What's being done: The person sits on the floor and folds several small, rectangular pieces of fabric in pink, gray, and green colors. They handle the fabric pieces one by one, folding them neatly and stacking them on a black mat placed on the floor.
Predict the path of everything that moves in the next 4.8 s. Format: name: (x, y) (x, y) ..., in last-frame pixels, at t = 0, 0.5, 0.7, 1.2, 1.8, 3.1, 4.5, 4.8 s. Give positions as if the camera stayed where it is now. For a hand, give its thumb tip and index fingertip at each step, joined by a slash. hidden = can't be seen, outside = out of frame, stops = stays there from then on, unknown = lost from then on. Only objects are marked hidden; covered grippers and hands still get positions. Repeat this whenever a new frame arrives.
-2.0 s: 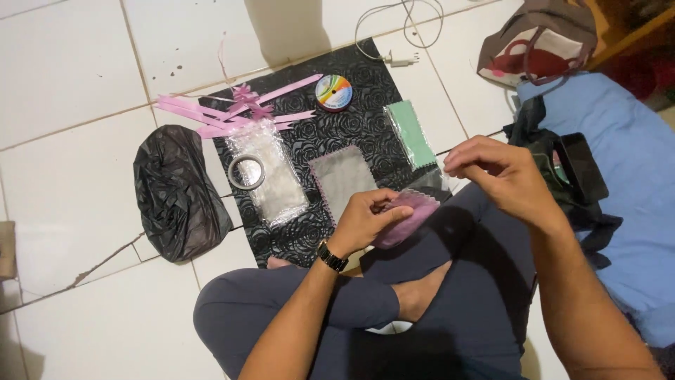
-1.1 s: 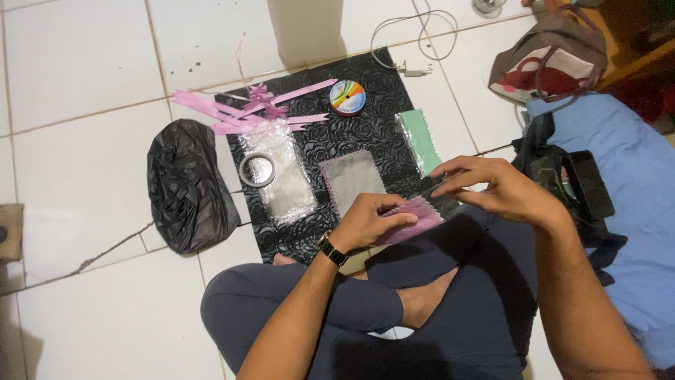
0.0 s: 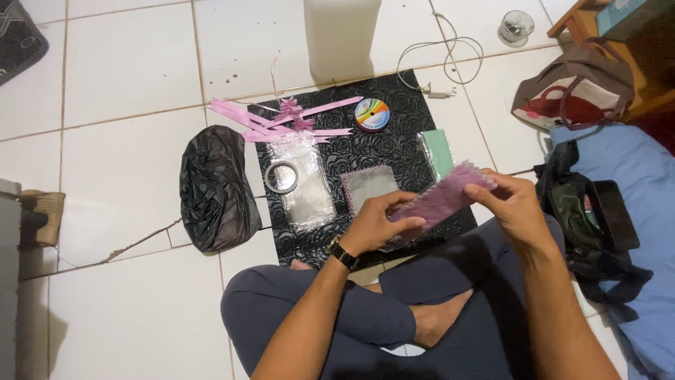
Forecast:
pink and gray zigzag-edged cloth: (443, 198) (522, 203) (413, 236) (359, 244) (319, 232) (386, 206) (360, 205) (358, 207)
clear plastic sleeve: (435, 203) (386, 176) (359, 161) (293, 152) (292, 184) (287, 180) stops
left hand: (418, 219)/(415, 203) (383, 182)/(388, 178) (361, 173)/(368, 168) (287, 151)/(296, 143) (280, 195)/(276, 188) (379, 217)/(377, 213) (336, 200)/(336, 184) (337, 203)/(332, 187)
right hand: (462, 188)/(462, 191) (543, 142)/(524, 144) (394, 222)/(397, 215) (343, 228)/(346, 225) (314, 215)/(316, 216) (385, 191)/(390, 192) (372, 193)/(378, 189) (374, 212)/(383, 204)

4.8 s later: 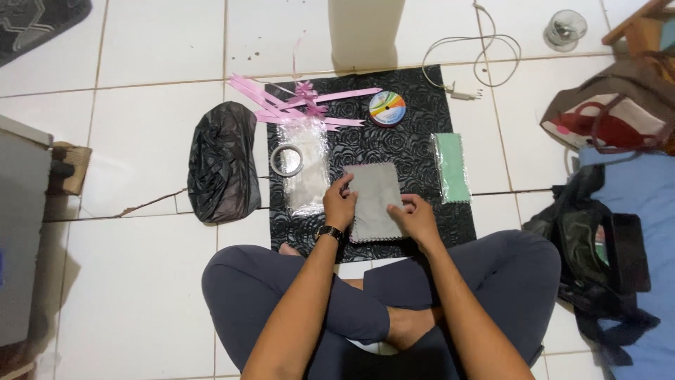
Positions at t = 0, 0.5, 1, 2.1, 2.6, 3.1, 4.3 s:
green cloth in clear sleeve: (451, 167) (451, 167) (454, 159) (391, 252) (419, 279) (451, 289) (458, 296)
left hand: (355, 194)/(352, 176) (364, 190)/(366, 177) (405, 206)/(397, 181) (385, 246)/(387, 240) (415, 273)/(407, 269) (445, 275)/(435, 278) (443, 291)/(444, 280)
right hand: (391, 208)/(402, 201) (434, 187)/(441, 183) (450, 180)/(460, 176) (415, 255)/(405, 255) (476, 223)/(474, 217) (475, 247)/(473, 234) (471, 291)/(465, 284)

